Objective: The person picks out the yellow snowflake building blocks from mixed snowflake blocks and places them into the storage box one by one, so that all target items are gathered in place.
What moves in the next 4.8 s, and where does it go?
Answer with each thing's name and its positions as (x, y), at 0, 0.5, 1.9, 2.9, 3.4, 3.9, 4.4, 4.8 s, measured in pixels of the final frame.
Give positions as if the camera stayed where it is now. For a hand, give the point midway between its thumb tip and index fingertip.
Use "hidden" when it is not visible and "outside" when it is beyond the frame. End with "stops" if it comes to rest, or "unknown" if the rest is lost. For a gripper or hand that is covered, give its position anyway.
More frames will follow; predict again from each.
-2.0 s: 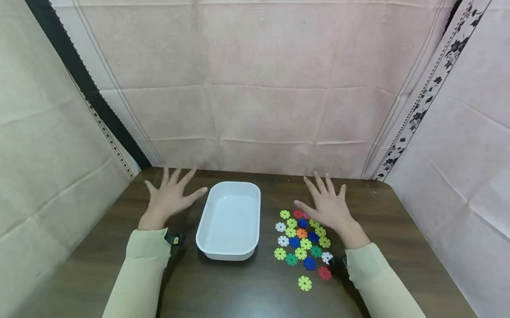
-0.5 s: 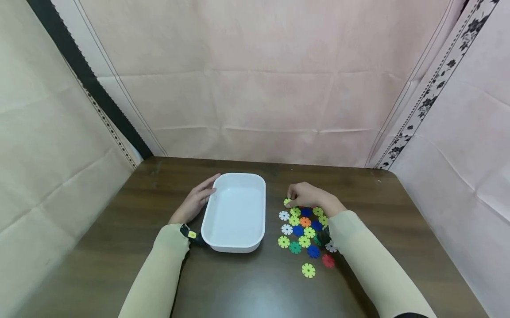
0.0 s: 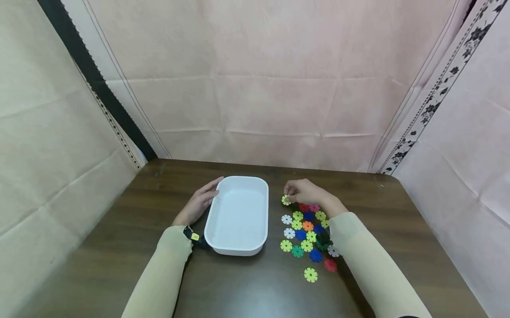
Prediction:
yellow snowflake block: (285, 201) (253, 184) (232, 198) (229, 199) stops
right hand: (283, 198) (251, 181) (231, 194) (226, 191) (225, 183) (245, 180) (280, 195) (293, 209)

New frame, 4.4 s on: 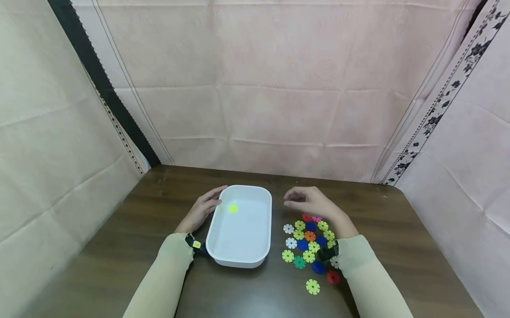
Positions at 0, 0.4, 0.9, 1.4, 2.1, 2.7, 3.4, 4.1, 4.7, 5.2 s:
yellow snowflake block: (300, 225) (300, 225) (299, 224) (298, 222) (297, 222) (297, 222) (296, 221) (294, 216) (292, 214) (281, 204)
right hand: (283, 203) (296, 217) (299, 222) (299, 223) (298, 223) (297, 223) (296, 222) (294, 214) (292, 212) (280, 200)

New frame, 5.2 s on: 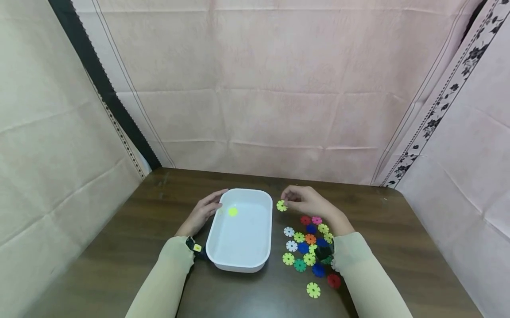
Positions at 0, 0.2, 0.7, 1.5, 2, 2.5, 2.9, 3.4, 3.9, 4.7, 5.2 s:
yellow snowflake block: (281, 206) (266, 200) (235, 201) (244, 212) stops
right hand: (281, 203) (265, 196) (234, 197) (242, 209) (242, 208) (241, 207) (241, 205) (241, 204) (237, 203) (252, 198) (290, 210)

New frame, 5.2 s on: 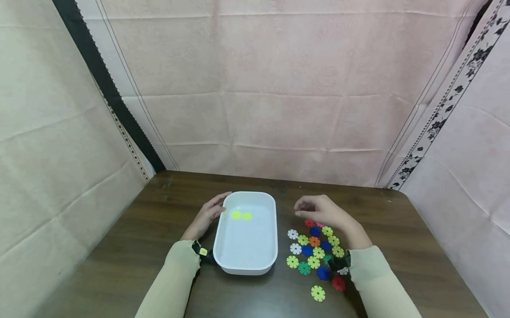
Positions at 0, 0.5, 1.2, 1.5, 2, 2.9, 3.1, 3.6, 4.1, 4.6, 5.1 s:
yellow snowflake block: (327, 231) (327, 231) (327, 229) (327, 228) (329, 224) (331, 218) (331, 218) (330, 216) (308, 201) (278, 189) (262, 208)
right hand: (294, 212) (327, 224) (327, 228) (326, 229) (329, 225) (332, 217) (333, 215) (331, 214) (308, 199) (277, 187) (259, 204)

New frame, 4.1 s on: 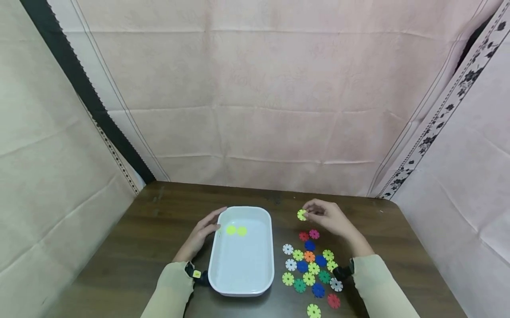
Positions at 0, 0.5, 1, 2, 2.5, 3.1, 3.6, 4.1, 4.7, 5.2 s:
yellow snowflake block: (302, 215) (272, 204) (256, 223) (255, 232) stops
right hand: (303, 213) (272, 202) (253, 219) (247, 224) (261, 217) (307, 228) (330, 243) (327, 250) (326, 250) (327, 245)

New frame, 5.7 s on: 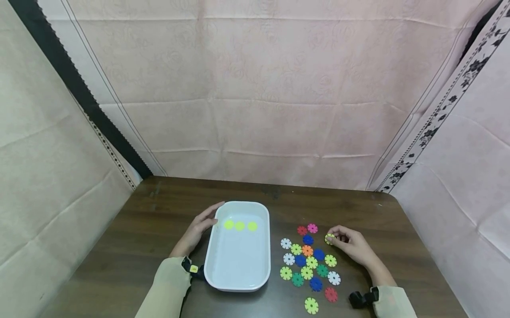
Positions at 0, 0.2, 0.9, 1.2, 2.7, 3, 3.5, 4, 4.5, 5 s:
yellow snowflake block: (329, 238) (329, 239) (323, 234) (294, 221) (226, 238) stops
right hand: (327, 238) (327, 238) (321, 231) (291, 219) (223, 234) (223, 233) (222, 227) (228, 223) (237, 227) (259, 232)

